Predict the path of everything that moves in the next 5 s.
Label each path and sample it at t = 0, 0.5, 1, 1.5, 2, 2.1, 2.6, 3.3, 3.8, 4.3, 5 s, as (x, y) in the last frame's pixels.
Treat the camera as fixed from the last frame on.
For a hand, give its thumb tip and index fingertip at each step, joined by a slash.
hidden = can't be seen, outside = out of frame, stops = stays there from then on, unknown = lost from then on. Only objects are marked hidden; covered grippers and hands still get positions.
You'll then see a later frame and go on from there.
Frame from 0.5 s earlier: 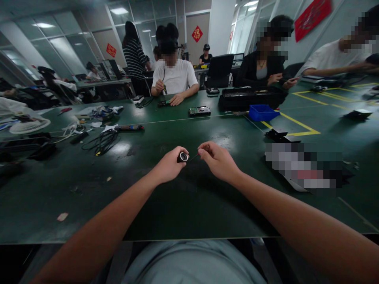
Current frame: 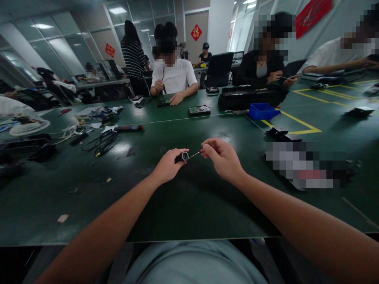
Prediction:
left hand: (184, 162)/(189, 151) (185, 162)/(189, 151) (184, 161)/(188, 149) (185, 162)/(188, 150) (183, 161)/(187, 149) (184, 161)/(187, 149) (183, 161)/(187, 149) (185, 162)/(189, 150) (185, 162)/(189, 151) (187, 165)/(190, 154) (182, 158)/(182, 151)
right hand: (204, 146)/(202, 147) (205, 146)/(202, 145) (205, 145)/(203, 145) (199, 149)/(206, 155) (202, 147)/(199, 151) (202, 148)/(199, 148) (202, 149)/(200, 148) (207, 140)/(204, 145) (211, 137)/(209, 143) (205, 143)/(204, 147) (205, 144)/(204, 147)

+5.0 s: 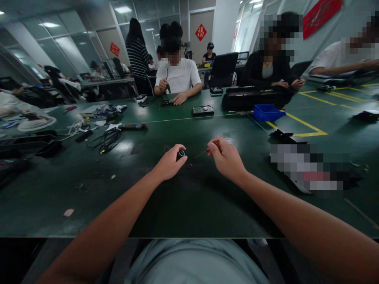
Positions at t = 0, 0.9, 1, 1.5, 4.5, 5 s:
black cylindrical connector with metal ring: (181, 154) (181, 159) (176, 152) (136, 143) hidden hidden
left hand: (186, 157)/(185, 150) (188, 161)/(189, 157) (184, 154)/(186, 150) (137, 134)/(139, 133) unknown

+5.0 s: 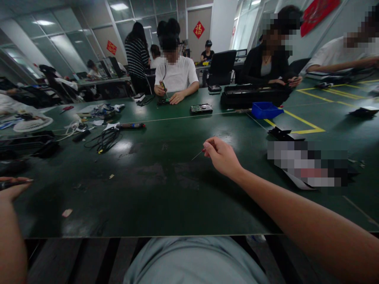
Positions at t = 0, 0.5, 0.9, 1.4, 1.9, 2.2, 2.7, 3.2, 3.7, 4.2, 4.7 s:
black cylindrical connector with metal ring: hidden (33, 170) (89, 148) (164, 147) (188, 161) (184, 155) (184, 155) (184, 153) (184, 154) stops

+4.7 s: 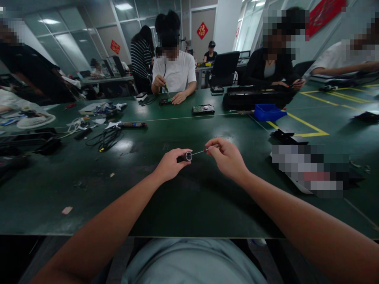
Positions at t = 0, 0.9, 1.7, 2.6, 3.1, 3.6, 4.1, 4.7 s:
right hand: (209, 146)/(205, 147) (209, 145)/(209, 144) (214, 137)/(211, 142) (203, 145)/(213, 155) (207, 145)/(204, 152) (209, 145)/(204, 146) (214, 137)/(211, 143) (211, 139)/(210, 142)

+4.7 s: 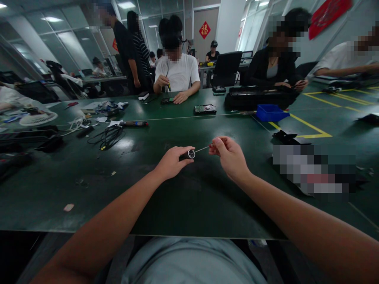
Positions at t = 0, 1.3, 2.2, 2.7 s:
right hand: (214, 138)/(212, 142) (212, 142)/(208, 149) (217, 137)/(214, 142) (218, 137)/(216, 141)

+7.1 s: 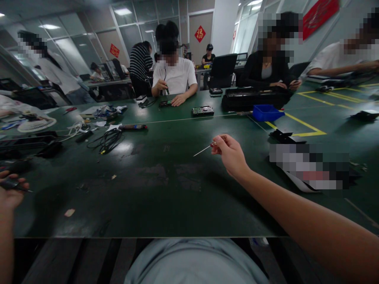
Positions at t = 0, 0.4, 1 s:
black cylindrical connector with metal ring: hidden (36, 172) (124, 147)

